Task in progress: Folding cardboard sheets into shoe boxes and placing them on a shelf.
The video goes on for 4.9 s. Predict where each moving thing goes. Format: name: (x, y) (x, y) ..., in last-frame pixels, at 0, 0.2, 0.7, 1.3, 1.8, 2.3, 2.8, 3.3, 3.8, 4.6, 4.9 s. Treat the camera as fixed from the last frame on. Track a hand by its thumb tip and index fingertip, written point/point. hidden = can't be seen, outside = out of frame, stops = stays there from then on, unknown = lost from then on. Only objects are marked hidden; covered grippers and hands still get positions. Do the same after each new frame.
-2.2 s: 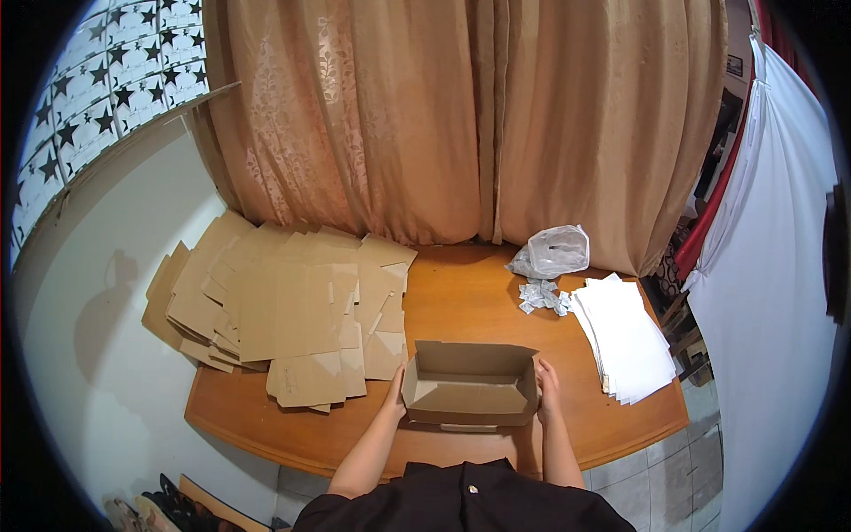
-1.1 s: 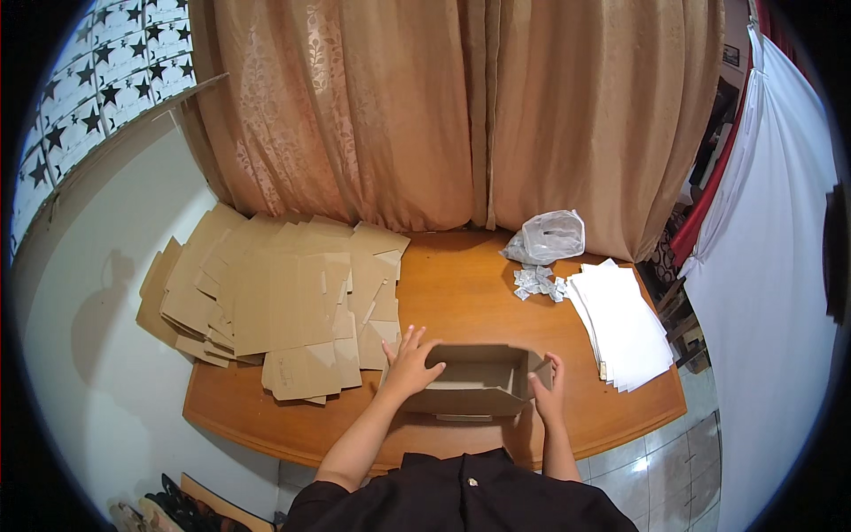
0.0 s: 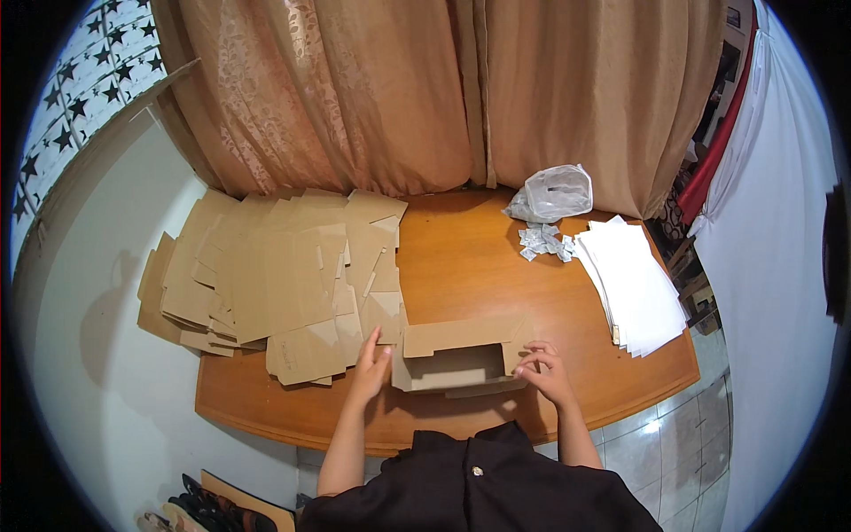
brown cardboard shoe box: (464, 356) (470, 366) (468, 355) (468, 355) (469, 354) (496, 334) (526, 341) (507, 328) (504, 318) (472, 340) (472, 340)
left hand: (385, 348)/(376, 328) (423, 356)/(398, 326) (407, 353)/(385, 334) (430, 372)/(407, 342) (412, 382)/(404, 369) (481, 378)/(470, 336) (497, 362)/(504, 336) (498, 271)/(496, 240) (456, 361)/(455, 336) (452, 387)/(450, 372) (458, 389)/(436, 372)
right hand: (516, 382)/(522, 351) (512, 402)/(528, 344) (520, 371)/(535, 343) (508, 371)/(525, 345) (519, 365)/(529, 345) (527, 352)/(513, 343) (598, 357)/(595, 330) (569, 348)/(577, 333) (559, 364)/(567, 342) (523, 381)/(521, 362) (490, 396)/(505, 387)

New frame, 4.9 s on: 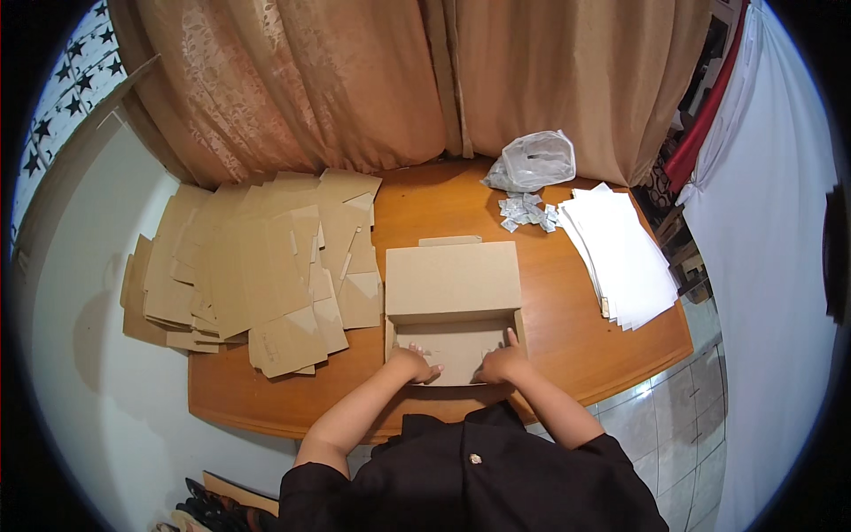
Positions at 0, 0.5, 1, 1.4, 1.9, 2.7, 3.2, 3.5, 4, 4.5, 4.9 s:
brown cardboard shoe box: (453, 318) (449, 315) (472, 307) (474, 301) (462, 308) stops
white paper sheet: (620, 255) (620, 255) (620, 255) (620, 255) (620, 255) (620, 255) (629, 254) (643, 240) (610, 206) (487, 219) (488, 288)
left hand: (442, 370)/(420, 353) (417, 386)/(418, 377) (436, 375)/(436, 370) (470, 365)/(472, 355) (598, 361)/(602, 355) (620, 333)/(621, 309) (627, 323)/(630, 314) (644, 279)/(651, 272) (581, 170)/(572, 162) (386, 113)/(387, 113) (434, 172)/(437, 175)
right hand: (476, 375)/(491, 365) (489, 377)/(489, 369) (502, 380)/(506, 369) (602, 356)/(606, 349) (622, 329)/(631, 316) (631, 339)/(643, 325) (632, 339)/(643, 327) (632, 337)/(646, 323) (622, 296)/(627, 269) (569, 336)/(563, 337) (555, 366)/(550, 367)

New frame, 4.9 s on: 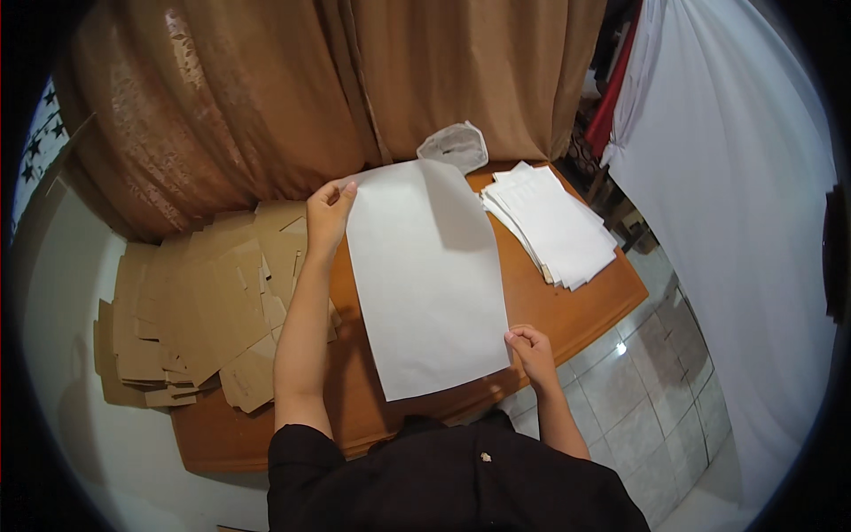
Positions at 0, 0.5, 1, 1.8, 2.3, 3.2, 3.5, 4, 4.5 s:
white paper sheet: (425, 279) (433, 303) (416, 313) (424, 310) (431, 312) (439, 324) (437, 317) (440, 321) (428, 326)
small silica gel packet: hidden hidden hidden hidden hidden hidden (476, 212) (474, 229) (440, 297)
left hand: (353, 183)/(357, 185) (376, 234)/(368, 227) (436, 339)/(447, 313) (379, 307)/(366, 293) (442, 330)/(447, 311) (429, 347)/(426, 335) (410, 330)/(405, 304) (405, 317)/(401, 308) (427, 356)/(425, 350)
right hand: (508, 336)/(505, 339) (496, 353)/(504, 355) (492, 327)/(499, 316) (470, 294)/(474, 296) (481, 278)/(483, 275) (474, 228)/(481, 221) (478, 222)/(479, 218) (481, 237)/(482, 235) (451, 302)/(453, 301)

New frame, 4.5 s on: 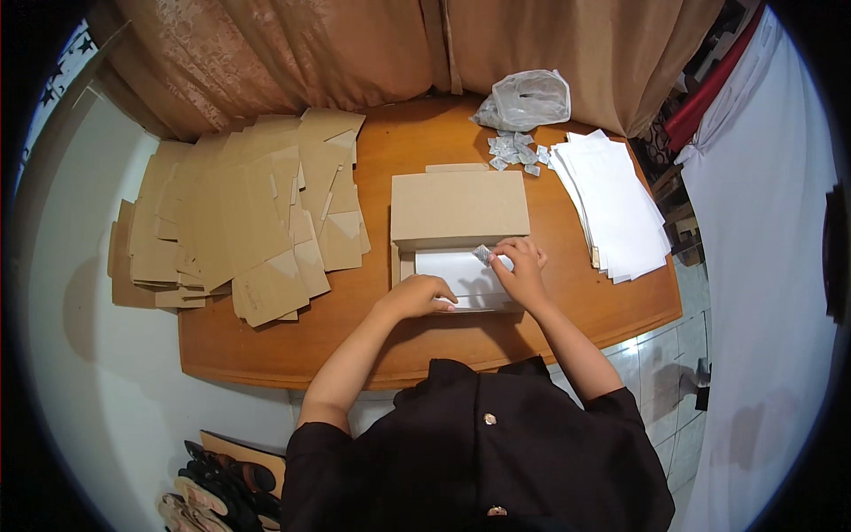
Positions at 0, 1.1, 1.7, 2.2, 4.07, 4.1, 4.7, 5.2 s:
brown cardboard shoe box: (459, 242) (456, 243) (459, 253) (461, 280) (468, 287) (468, 287) (436, 310) (319, 459)
small silica gel packet: (483, 253) (472, 270) (472, 270) hidden hidden hidden hidden hidden
left hand: (451, 310)/(450, 302) (418, 248)/(414, 228) (375, 210)/(378, 197) (436, 296)/(388, 263) (427, 295)/(402, 270) (426, 292)/(398, 266) (440, 341)/(425, 318) (368, 483)/(325, 465)
right hand: (492, 261)/(495, 259) (504, 236)/(518, 214) (530, 208)/(541, 195) (502, 298)/(539, 261) (527, 300)/(536, 293) (525, 304)/(535, 297) (484, 363)/(490, 317) (410, 475)/(373, 423)

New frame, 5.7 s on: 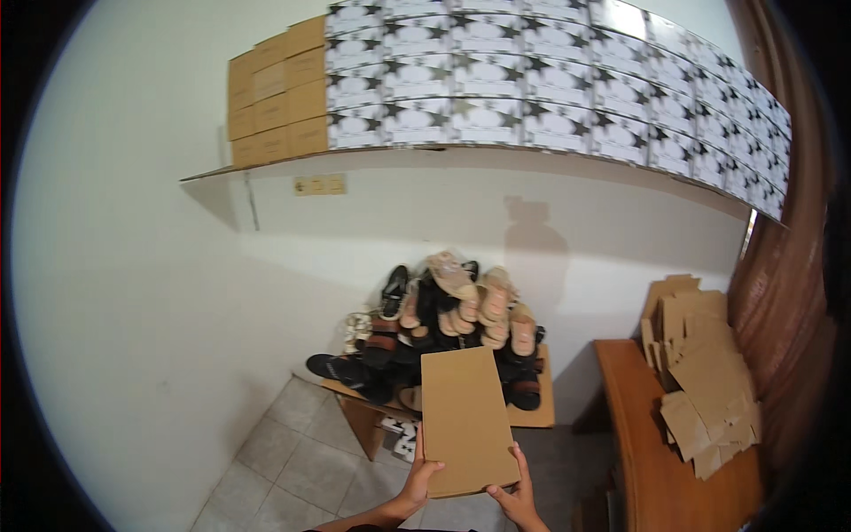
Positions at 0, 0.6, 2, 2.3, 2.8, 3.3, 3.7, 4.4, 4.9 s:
brown cardboard shoe box: (468, 420) (228, 335) (214, 160) (222, 156) (226, 157) (220, 160) (220, 160) hidden hidden
left hand: (443, 464)/(426, 425) (219, 385)/(210, 356) (194, 151)/(199, 142) (206, 151)/(215, 149) (216, 156)/(221, 156) (204, 179)/(205, 170) (250, 274)/(254, 270) (353, 393)/(357, 388) (478, 449)/(486, 449)
right hand: (489, 488)/(512, 447) (257, 402)/(264, 355) (216, 164)/(214, 146) (221, 163)/(222, 146) (220, 163)/(221, 151) (219, 223)/(221, 212) (296, 304)/(298, 297) (380, 483)/(387, 483) (495, 487)/(510, 485)

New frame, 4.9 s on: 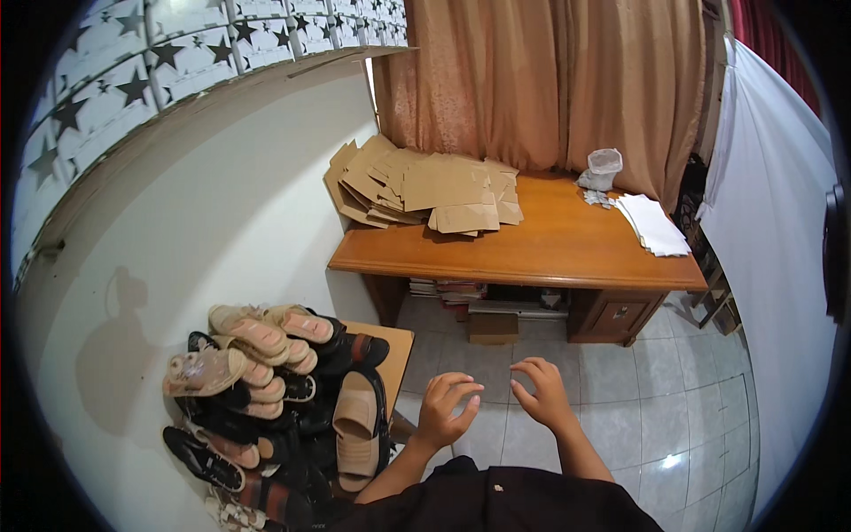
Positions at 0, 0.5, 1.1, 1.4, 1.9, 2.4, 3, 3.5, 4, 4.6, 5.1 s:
brown cardboard shoe box blank: (449, 194) (449, 194) (449, 194) (445, 190) (470, 184) (515, 201) (554, 198) (551, 216) (548, 226) (535, 249) (542, 253)
left hand: (474, 401)/(478, 392) (484, 283)/(474, 261) (484, 247)/(471, 231) (462, 228)/(457, 227) (449, 194)/(448, 196) (490, 170)/(493, 171) (479, 180)/(490, 177) (501, 208)/(509, 219) (499, 209)/(507, 218) (495, 219)/(499, 224) (491, 228)/(496, 232)
right hand: (514, 386)/(516, 370) (514, 290)/(517, 274) (516, 266)/(515, 257) (511, 259)/(510, 255) (517, 239)/(523, 230) (551, 240)/(551, 235) (591, 196)/(590, 201) (586, 202)/(586, 204) (596, 223)/(581, 223) (570, 242)/(564, 250) (579, 234)/(575, 246)

